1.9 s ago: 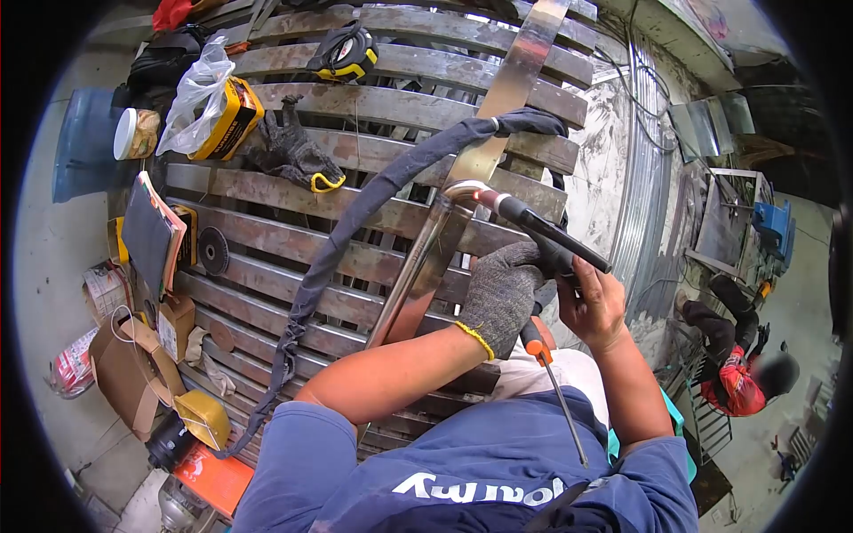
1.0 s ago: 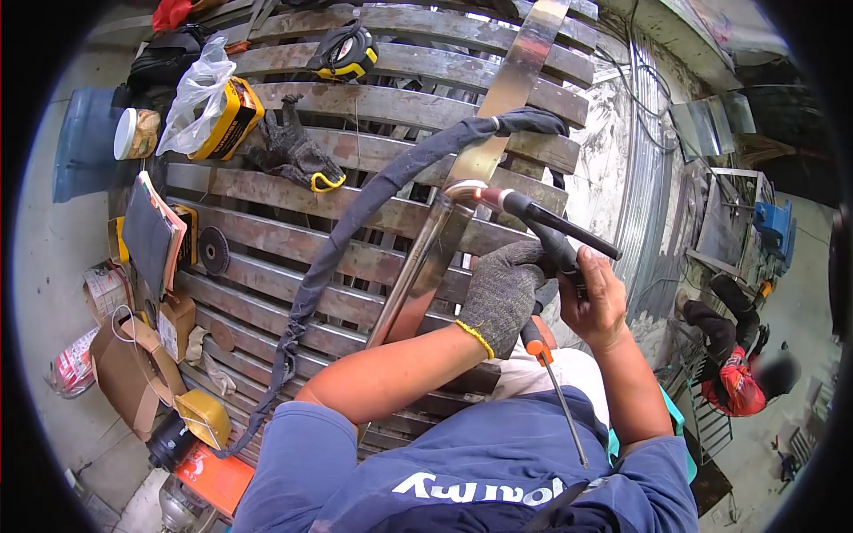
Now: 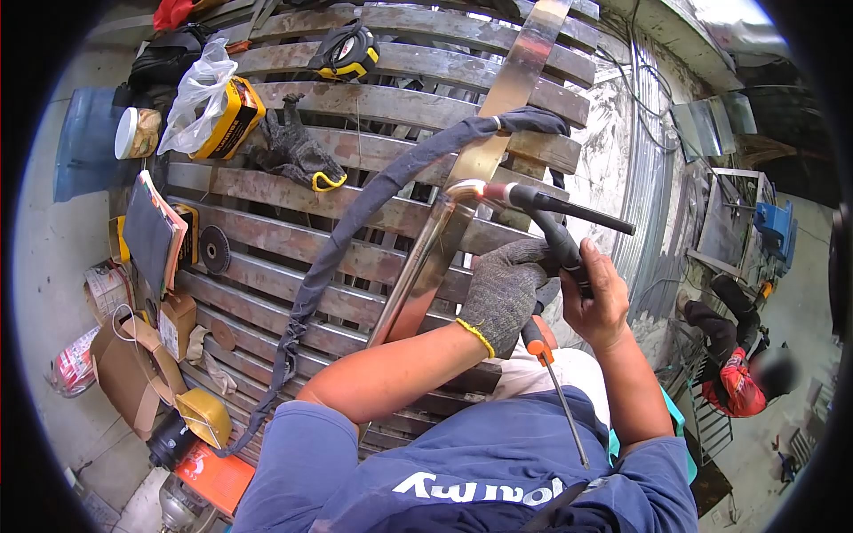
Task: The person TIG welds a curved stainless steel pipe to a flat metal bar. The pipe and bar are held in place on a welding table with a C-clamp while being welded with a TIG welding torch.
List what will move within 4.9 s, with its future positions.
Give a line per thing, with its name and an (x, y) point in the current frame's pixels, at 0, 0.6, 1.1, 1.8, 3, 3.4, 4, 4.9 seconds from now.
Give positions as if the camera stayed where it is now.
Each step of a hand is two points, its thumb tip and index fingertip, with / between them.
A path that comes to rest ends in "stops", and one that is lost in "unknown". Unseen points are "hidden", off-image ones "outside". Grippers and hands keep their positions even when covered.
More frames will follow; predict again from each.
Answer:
black TIG welding torch: (557, 236) (558, 232) (560, 229) (561, 227) (564, 224) (564, 222) (564, 217) (565, 214)
right hand: (567, 268)/(588, 236) (568, 265)/(591, 233) (569, 265)/(593, 230) (570, 266)/(592, 228) (571, 266)/(593, 226) (572, 263)/(592, 221) stops

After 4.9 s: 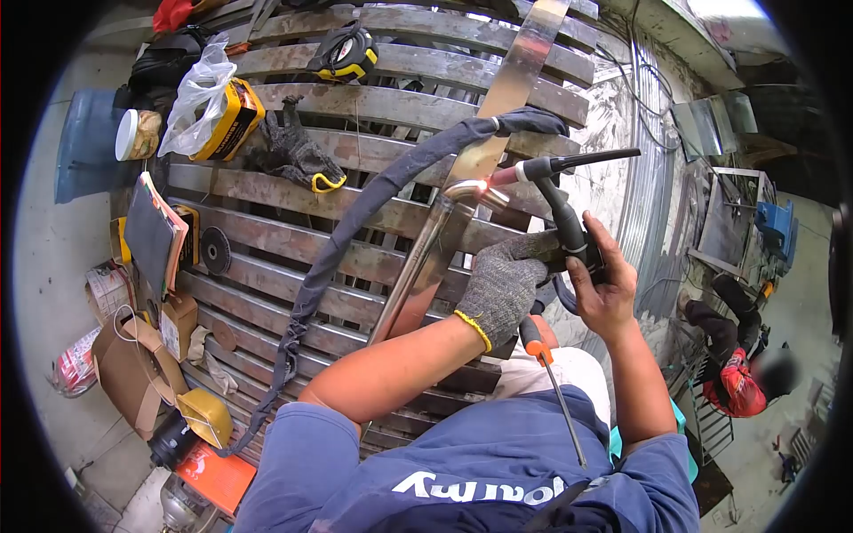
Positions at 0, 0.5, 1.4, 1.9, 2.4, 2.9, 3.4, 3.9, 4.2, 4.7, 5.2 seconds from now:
black TIG welding torch: (564, 215) (564, 214) (565, 212) (588, 203) (638, 205) (663, 226) (659, 237) (641, 234) (630, 237) (635, 239) (659, 238)
curved stainless steel pipe: (405, 276) (405, 276) (405, 276) (405, 276) (406, 279) (399, 292) (400, 288) (422, 303) (422, 304) (468, 315) (471, 291)
left hand: (542, 268)/(555, 248) (545, 267)/(555, 243) (543, 266)/(555, 247) (549, 265)/(566, 246) (417, 296)/(381, 265) (416, 316)/(396, 315) (416, 311)/(385, 318) (432, 329)/(405, 323) (440, 318)/(408, 313) (480, 335)/(470, 321) (481, 317)/(463, 299)
right hand: (570, 259)/(587, 215) (572, 256)/(589, 212) (573, 255)/(588, 208) (593, 244)/(629, 196) (630, 244)/(668, 209) (650, 267)/(690, 231) (646, 277)/(690, 241) (630, 280)/(674, 241) (619, 286)/(664, 243) (624, 290)/(674, 245) (643, 291)/(694, 248)

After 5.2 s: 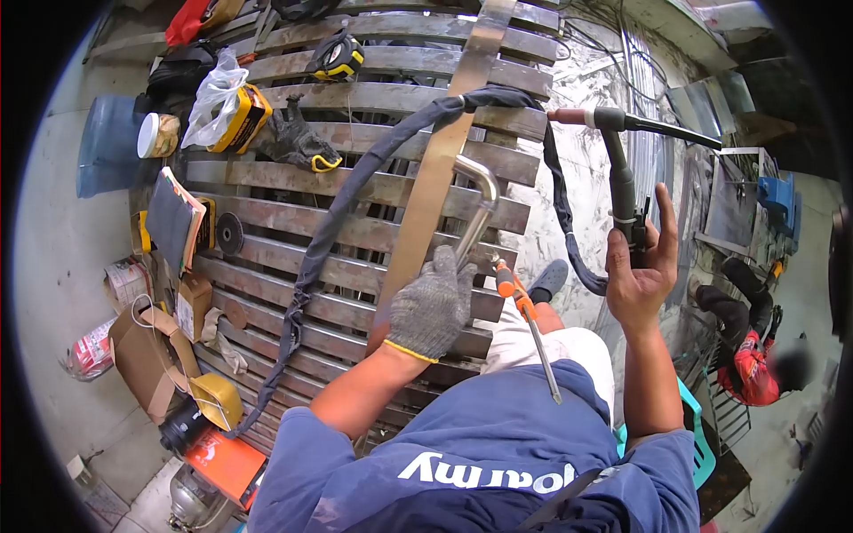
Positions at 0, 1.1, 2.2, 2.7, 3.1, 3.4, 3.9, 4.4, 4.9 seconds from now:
black TIG welding torch: (621, 181) (562, 186) (378, 313) (389, 305) (405, 240) (533, 146) (527, 224) (503, 219) (491, 223)
curved stainless steel pipe: (458, 257) (411, 286) (365, 369) (378, 374) (398, 309) (425, 234) (421, 268) stops
left hand: (464, 275)/(446, 259) (403, 311)/(382, 293) (358, 420)/(343, 422) (373, 424)/(350, 416) (388, 363)/(367, 353) (433, 240)/(419, 238) (515, 258)/(510, 232) (522, 283)/(522, 251) (515, 269)/(516, 233)
right hand: (613, 234)/(660, 187) (565, 243)/(597, 181) (401, 295)/(386, 293) (410, 280)/(394, 279) (445, 253)/(438, 222) (552, 200)/(570, 161) (558, 261)/(550, 218) (532, 252)/(500, 236) (515, 258)/(486, 240)

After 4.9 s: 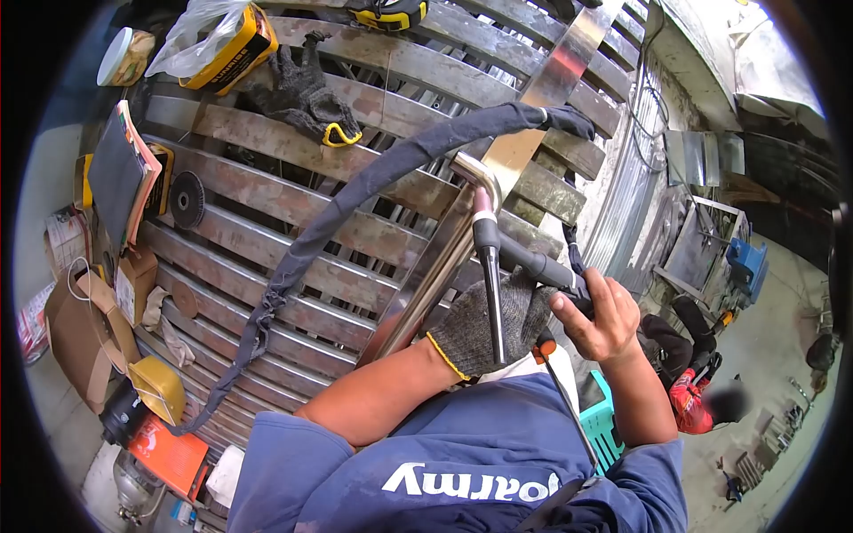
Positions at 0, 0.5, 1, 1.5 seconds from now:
left hand: (547, 317)/(560, 282) (536, 314)/(541, 294) (535, 307)/(554, 270) (527, 313)/(543, 281)

